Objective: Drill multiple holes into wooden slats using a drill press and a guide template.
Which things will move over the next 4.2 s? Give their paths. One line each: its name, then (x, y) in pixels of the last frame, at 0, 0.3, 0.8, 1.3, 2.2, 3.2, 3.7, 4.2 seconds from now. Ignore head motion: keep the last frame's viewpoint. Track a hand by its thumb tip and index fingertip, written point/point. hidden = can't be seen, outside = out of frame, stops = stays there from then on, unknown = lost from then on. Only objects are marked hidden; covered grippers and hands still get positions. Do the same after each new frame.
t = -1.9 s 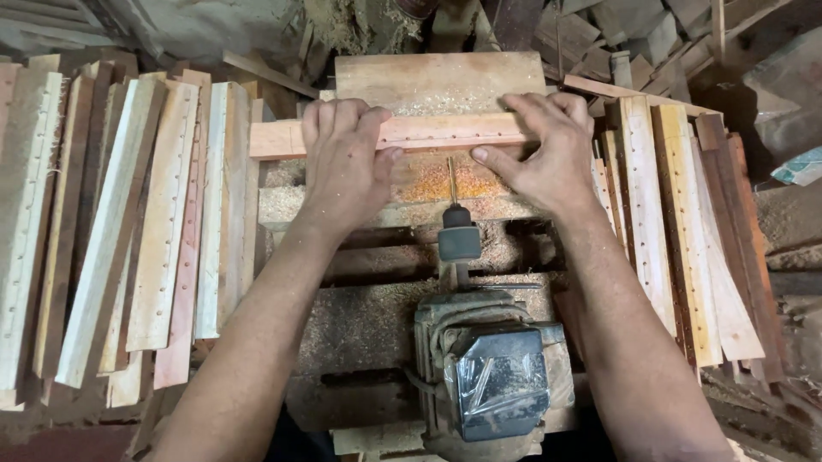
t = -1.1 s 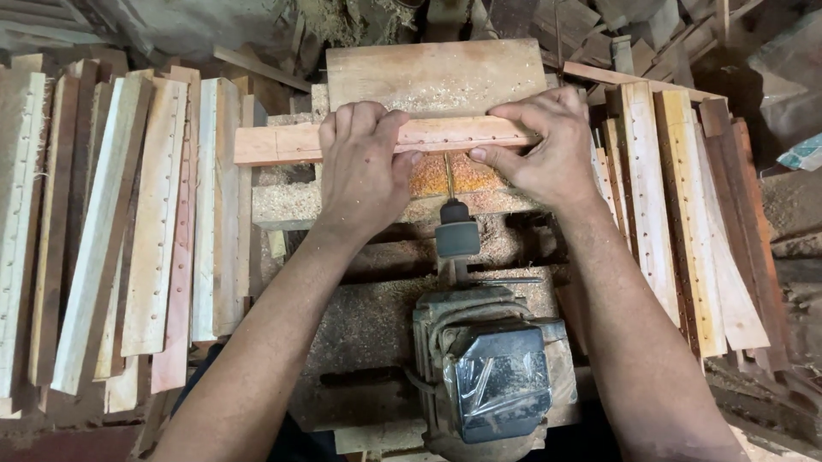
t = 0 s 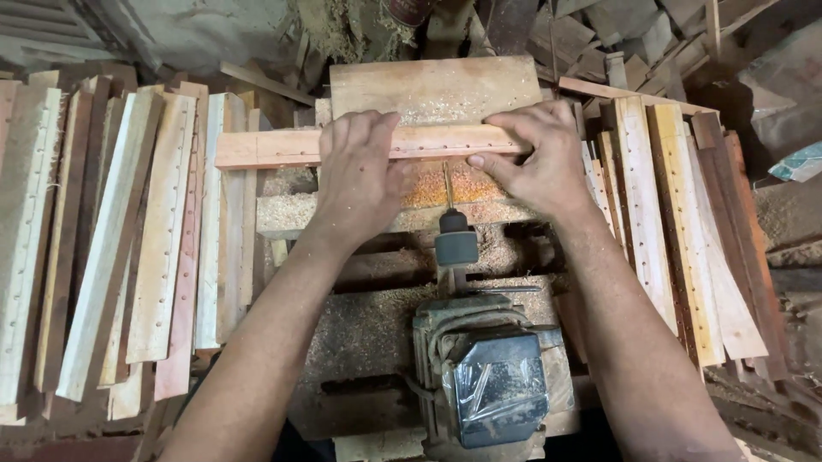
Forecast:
pinkish wooden slat with holes: (374, 144) (373, 147) (374, 151) (371, 154) (350, 151) (326, 146) (327, 153) (327, 156)
left hand: (403, 165)/(398, 122) (409, 162)/(403, 135) (411, 167)/(403, 139) (412, 170)/(404, 142) (412, 166)/(404, 138) (419, 165)/(408, 130) (417, 166)/(411, 136) (416, 169)/(410, 140)

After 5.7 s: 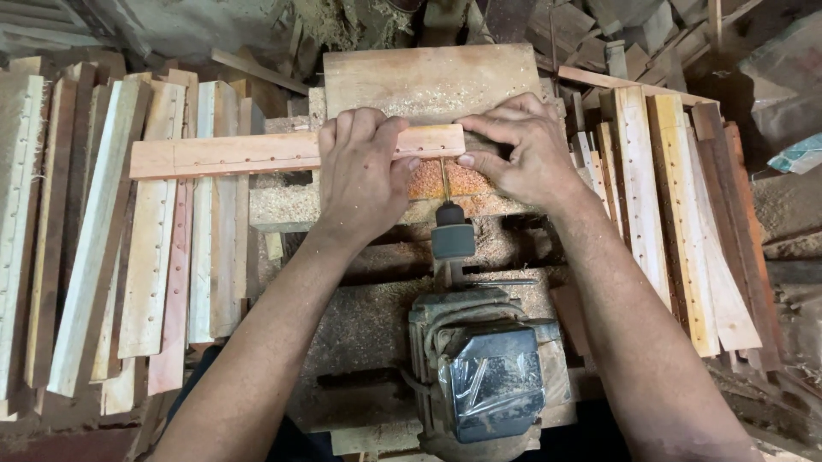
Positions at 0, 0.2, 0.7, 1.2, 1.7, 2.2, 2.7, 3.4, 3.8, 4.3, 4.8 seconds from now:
pinkish wooden slat with holes: (298, 150) (297, 154) (323, 138) (652, 148) (719, 219) (707, 226) stops
olive-brown wooden slat with white edge: (99, 236) (99, 236) (99, 236) (99, 236) (99, 236) (99, 236) (101, 239) (142, 245) (381, 135) (507, 133) (516, 135)
left hand: (414, 160)/(405, 131) (412, 165)/(404, 137) (362, 162)/(356, 125) (628, 219)/(664, 158) (689, 301)/(710, 250) (368, 210)/(345, 162) (130, 277)/(86, 285) (170, 271)/(113, 280) (309, 193)/(274, 142) (412, 156)/(410, 128) (423, 162)/(417, 128)
right hand: (461, 159)/(461, 125) (463, 166)/(462, 132) (469, 151)/(485, 80) (658, 237)/(692, 214) (714, 287)/(735, 272) (467, 206)/(466, 150) (148, 262)/(118, 230) (117, 286)/(105, 244) (376, 172)/(366, 114) (494, 165)/(506, 114) (481, 154)/(500, 120)

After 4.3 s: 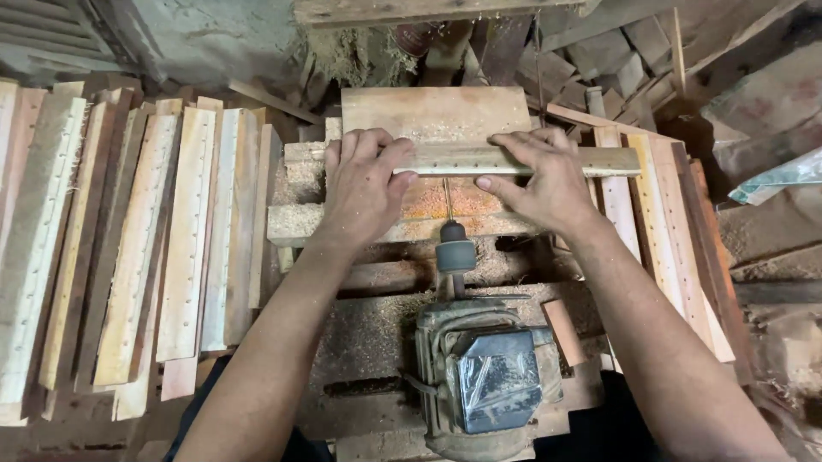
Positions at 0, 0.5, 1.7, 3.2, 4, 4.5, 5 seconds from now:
olive-brown wooden slat with white edge: (495, 159) (503, 161) (506, 166) (492, 161) (492, 166) (491, 167) (476, 162)
left hand: (411, 177)/(409, 152) (421, 183)/(415, 153) (426, 189)/(419, 155) (415, 179)/(413, 154) (420, 190)/(413, 159) stops
right hand: (483, 187)/(494, 143) (472, 177)/(489, 147) (471, 188)/(489, 149) (469, 178)/(491, 149) (470, 184)/(492, 154) (470, 185)/(491, 152) (468, 179)/(487, 148)

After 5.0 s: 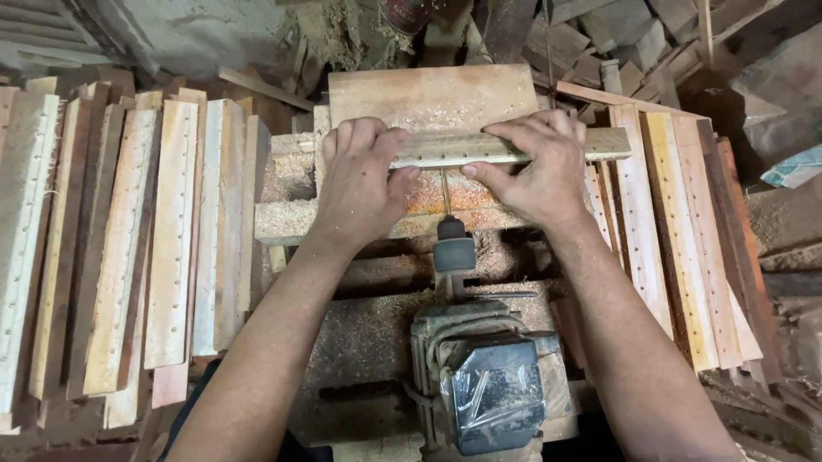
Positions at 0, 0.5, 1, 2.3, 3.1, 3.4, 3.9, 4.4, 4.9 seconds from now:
olive-brown wooden slat with white edge: (478, 148) (478, 150) (478, 154) (465, 151) (466, 154) (464, 154) (448, 149) stops

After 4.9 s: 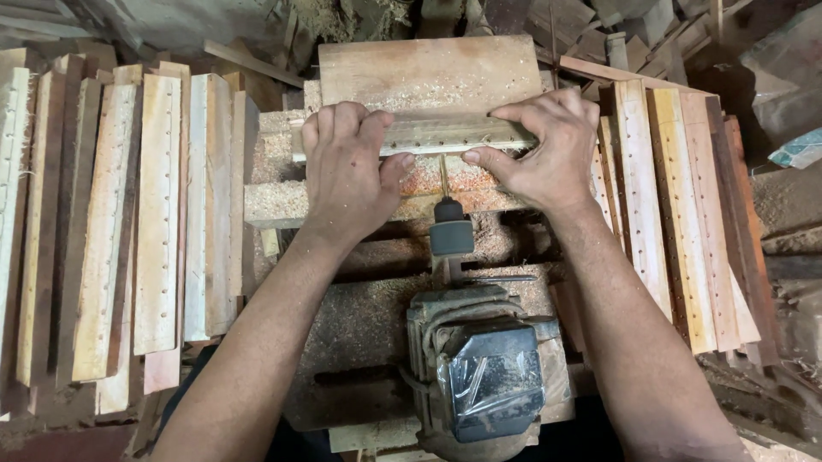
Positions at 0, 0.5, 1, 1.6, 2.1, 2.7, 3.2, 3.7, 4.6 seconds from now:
olive-brown wooden slat with white edge: (444, 135) (429, 121) (421, 132) (421, 137) (404, 125) (395, 133) (396, 134) (394, 137) (387, 137)
left hand: (406, 158)/(388, 125) (382, 148)/(368, 110) (409, 153)/(388, 116) (418, 150)/(389, 120) (392, 155)/(377, 115) (424, 144)/(396, 114) (419, 157)/(397, 116) (419, 157)/(396, 120) (409, 156)/(403, 120)
right hand: (466, 149)/(498, 118) (472, 139)/(503, 101) (470, 154)/(496, 108) (472, 157)/(497, 113) (467, 148)/(491, 101) (467, 154)/(490, 108) (467, 158)/(491, 110) (469, 157)/(492, 110) (483, 97)/(481, 63)

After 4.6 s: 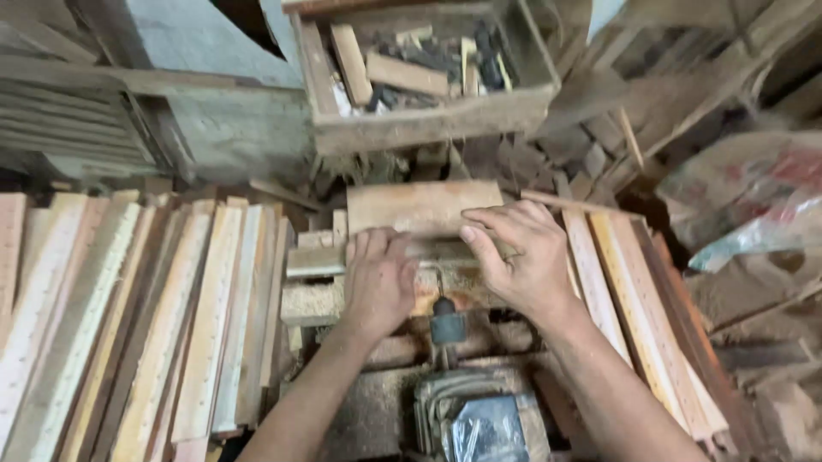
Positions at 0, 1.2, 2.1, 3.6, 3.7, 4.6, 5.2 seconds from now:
left hand: (414, 267)/(409, 242) (420, 270)/(411, 237) (437, 225)/(430, 178) (411, 265)/(402, 237) (413, 266)/(405, 234) (416, 266)/(404, 242) (418, 268)/(405, 243)
right hand: (464, 232)/(461, 213) (449, 305)/(465, 330) (481, 195)/(489, 147) (459, 265)/(468, 229) (457, 265)/(467, 231) stops

